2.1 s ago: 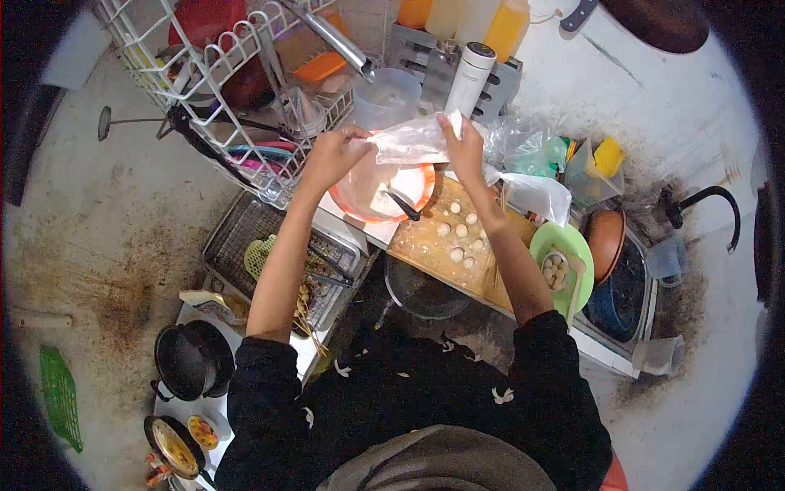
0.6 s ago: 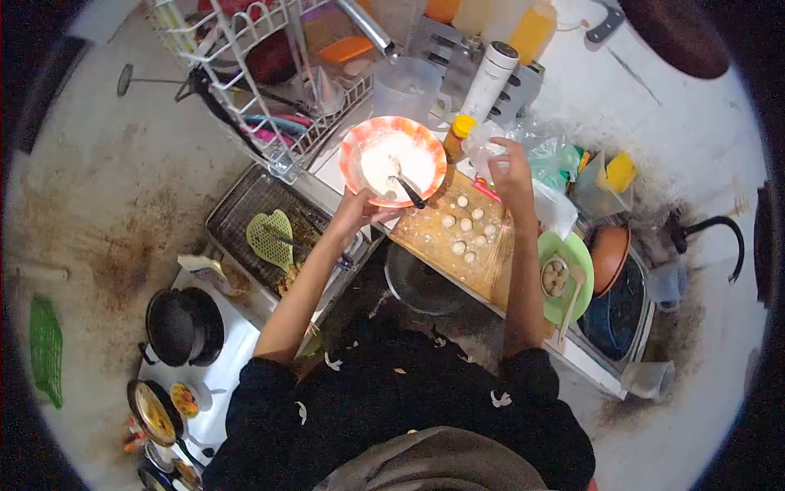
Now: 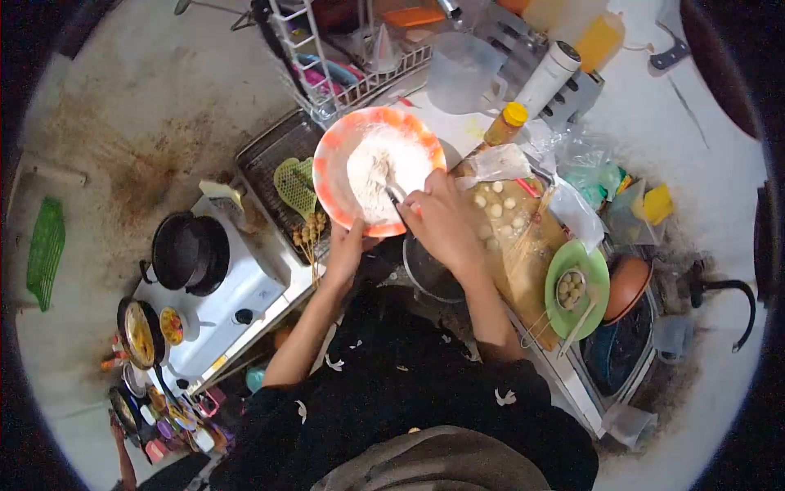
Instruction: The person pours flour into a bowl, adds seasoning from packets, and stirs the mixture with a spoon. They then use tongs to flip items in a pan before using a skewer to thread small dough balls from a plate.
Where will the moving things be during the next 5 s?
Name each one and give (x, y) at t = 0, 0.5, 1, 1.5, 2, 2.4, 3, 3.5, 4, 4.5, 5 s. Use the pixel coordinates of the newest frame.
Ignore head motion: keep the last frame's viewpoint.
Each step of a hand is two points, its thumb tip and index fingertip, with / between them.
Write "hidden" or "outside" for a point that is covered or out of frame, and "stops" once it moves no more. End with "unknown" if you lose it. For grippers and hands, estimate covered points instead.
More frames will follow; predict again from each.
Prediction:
orange-rimmed mixing bowl: (379, 169) (345, 228) (389, 273) (469, 328) (440, 329) (319, 366) (212, 335) (200, 330) stops
black-handled metal spoon: (392, 196) (377, 229) (407, 273) (465, 325) (453, 323) (350, 345) (247, 318) (235, 313) (230, 307) stops
cream plastic ladle: (584, 314) (584, 314) (584, 314) (579, 313) (578, 307) (611, 291) (158, 266) (173, 250) (174, 260) (180, 305) (193, 318)
left hand: (361, 215)/(360, 203) (335, 269)/(331, 255) (360, 303)/(361, 281) (420, 345)/(424, 321) (402, 354)/(400, 335) (316, 389)/(310, 373) (227, 358)/(219, 345) (221, 354)/(212, 344) stops
right hand: (409, 208)/(416, 203) (392, 251)/(399, 244) (483, 336)/(495, 327) (563, 354)/(574, 336) (567, 347)/(568, 334) (609, 323)/(621, 312) (153, 268)/(154, 258) (163, 248)/(163, 244) (162, 238)/(167, 236) (165, 293)/(169, 290) (188, 313)/(189, 309)

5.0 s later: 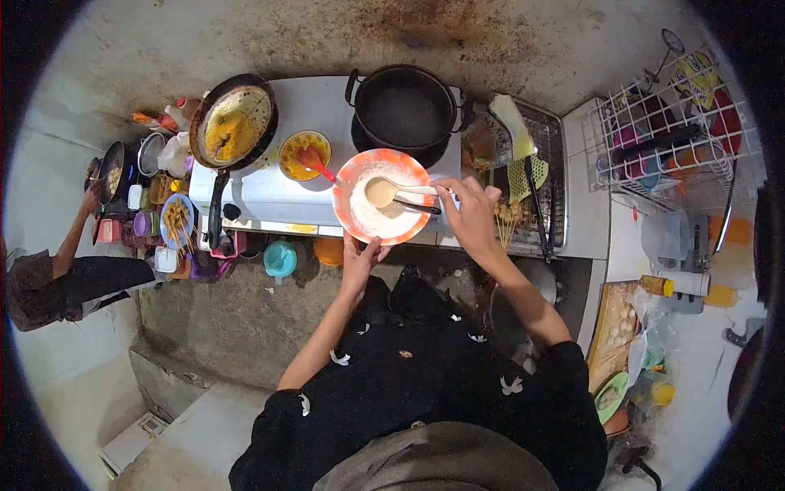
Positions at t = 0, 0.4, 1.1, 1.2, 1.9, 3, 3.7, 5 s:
cream plastic ladle: (402, 189) (399, 197) (431, 95) (431, 96) (402, 110) (391, 170) (425, 109) (385, 176)
right hand: (442, 192)/(440, 187) (435, 217)/(428, 209) (443, 89)/(443, 86) (438, 92)/(440, 89) (434, 89)/(431, 90) (422, 192)/(413, 184) (443, 95)/(443, 94) (414, 176)/(414, 168)

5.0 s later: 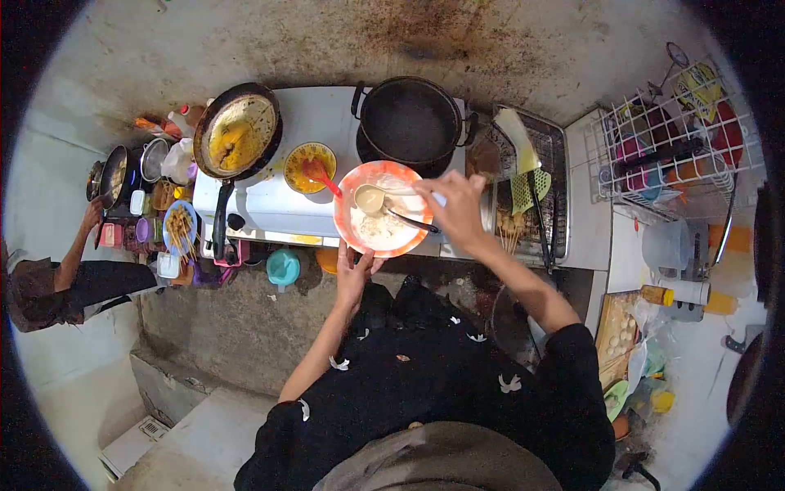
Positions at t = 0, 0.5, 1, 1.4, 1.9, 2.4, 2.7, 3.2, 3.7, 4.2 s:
orange-rimmed mixing bowl: (383, 210) (382, 210) (382, 210) (383, 211) (383, 213) (383, 215) (379, 222) (362, 244) (384, 252) (441, 271)
black-handled metal spoon: (408, 220) (407, 221) (407, 221) (406, 221) (407, 223) (407, 224) (402, 233) (381, 256) (401, 268) (455, 291)
cream plastic ladle: (392, 194) (397, 157) (432, 122) (431, 120) (419, 156) (401, 171) (439, 128) (427, 136) (542, 152) (560, 244)
left hand: (370, 250)/(352, 229) (368, 250)/(351, 231) (369, 252)/(351, 232) (368, 250)/(353, 232) (370, 249)/(360, 235) (370, 252)/(360, 233) (363, 263)/(350, 238) (341, 281)/(331, 258) (355, 285)/(348, 256) (408, 300)/(405, 270)
right hand: (421, 193)/(420, 185) (444, 166)/(442, 159) (451, 116)/(452, 116) (471, 109)/(471, 106) (469, 151)/(466, 144) (452, 172)/(452, 169) (468, 131)/(469, 127) (441, 158)/(436, 146) (578, 208)/(577, 198) (562, 268)/(564, 266)

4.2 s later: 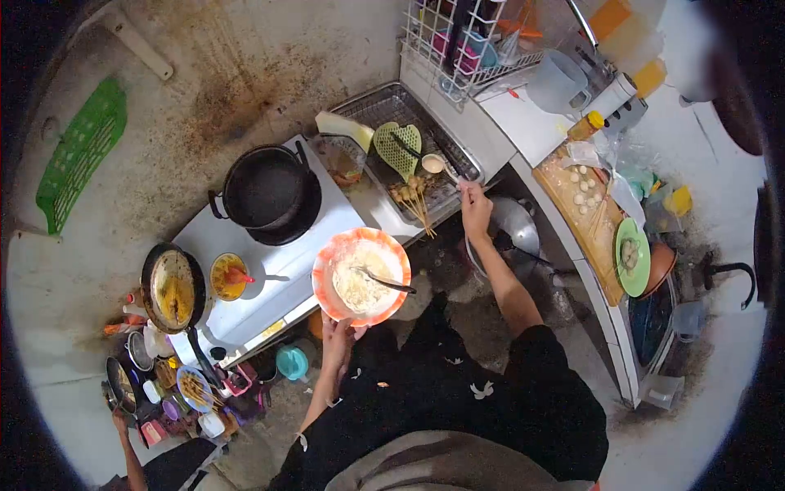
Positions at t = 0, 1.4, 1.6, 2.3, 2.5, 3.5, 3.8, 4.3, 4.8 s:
orange-rimmed mixing bowl: (361, 276) (488, 189) (518, 190) (545, 157) (542, 149) (535, 139) (523, 134) (531, 120) (536, 122)
black-handled metal spoon: (385, 282) (506, 206) (527, 197) (571, 166) (559, 160) (533, 145) (532, 147) (547, 124) (547, 118)
cream plastic ladle: (445, 171) hidden hidden hidden hidden hidden hidden (464, 176) (464, 176)
left hand: (350, 318)/(335, 297) (479, 229)/(461, 206) (505, 225)/(489, 199) (533, 182)/(516, 151) (529, 177)/(513, 148) (518, 156)/(507, 131) (507, 149)/(494, 125) (513, 126)/(503, 108) (518, 123)/(507, 101)
right hand: (464, 187)/(466, 184) (542, 223)/(548, 206) (564, 216)/(564, 204) (599, 183)/(600, 180) (584, 178)/(588, 178) (568, 167)/(566, 159) (569, 164)/(566, 158) (575, 132)/(573, 129) (580, 131)/(572, 123)

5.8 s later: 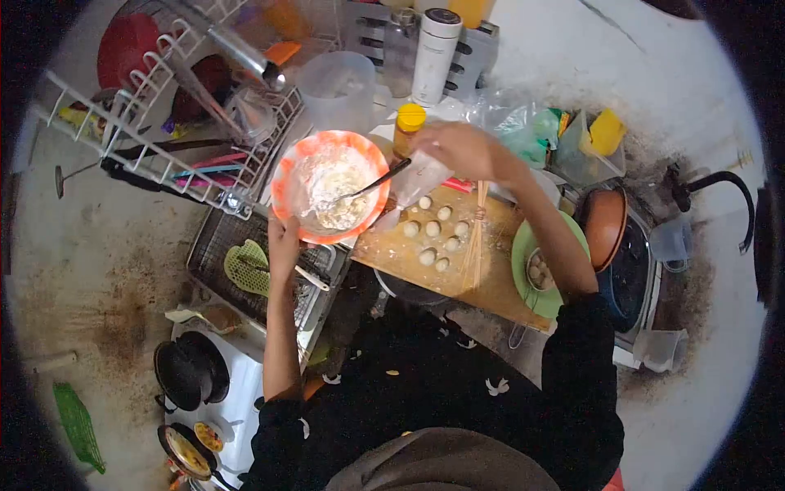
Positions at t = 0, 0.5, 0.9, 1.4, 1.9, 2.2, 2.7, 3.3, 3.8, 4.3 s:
red and green seasoning packet: (457, 184) (467, 177) (367, 125) (291, 171) (291, 167) (295, 170) (296, 170) (298, 176) (325, 161) (333, 150)
left hand: (294, 215)/(283, 195) (291, 207)/(266, 195) (339, 172)/(326, 142) (275, 183)/(268, 165) (279, 185)/(258, 155) (286, 184)/(265, 156) (290, 184)/(269, 156) (285, 179)/(281, 166) (310, 169)/(308, 155) (310, 173)/(308, 160)
right hand: (424, 151)/(422, 150) (470, 170)/(476, 167) (392, 123)/(397, 122) (316, 167)/(322, 152) (318, 166)/(319, 157) (319, 172)/(325, 160) (315, 176)/(337, 166) (320, 181)/(337, 176) (348, 172)/(353, 158) (352, 158)/(362, 146)

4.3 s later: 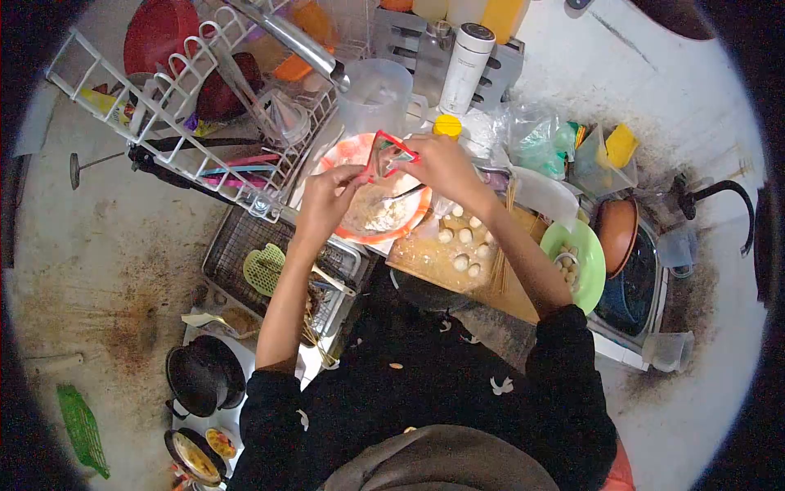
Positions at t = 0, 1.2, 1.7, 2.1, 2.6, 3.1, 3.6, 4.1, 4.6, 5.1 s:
red and green seasoning packet: (389, 156) (368, 185) (361, 180) (447, 134) (541, 214) stops
pink and white seasoning packet: (494, 180) (494, 180) (494, 180) (494, 180) (494, 180) (491, 181) (512, 173) (437, 174) (372, 165) (372, 167)
left hand: (355, 177)/(353, 164) (341, 191)/(339, 179) (342, 180)/(315, 156) (327, 189)/(300, 167) (327, 216)/(299, 195) (337, 216)/(308, 193) (344, 210)/(312, 190) (399, 164)/(386, 132) (353, 154)/(349, 135) (351, 170)/(352, 150)
right hand: (399, 165)/(407, 154) (382, 195)/(384, 183) (377, 195)/(386, 187) (455, 153)/(459, 147) (516, 187)/(522, 176) (499, 181)/(497, 181) (523, 163)/(522, 161) (445, 160)/(448, 166) (384, 165)/(380, 155) (382, 157)/(377, 150)

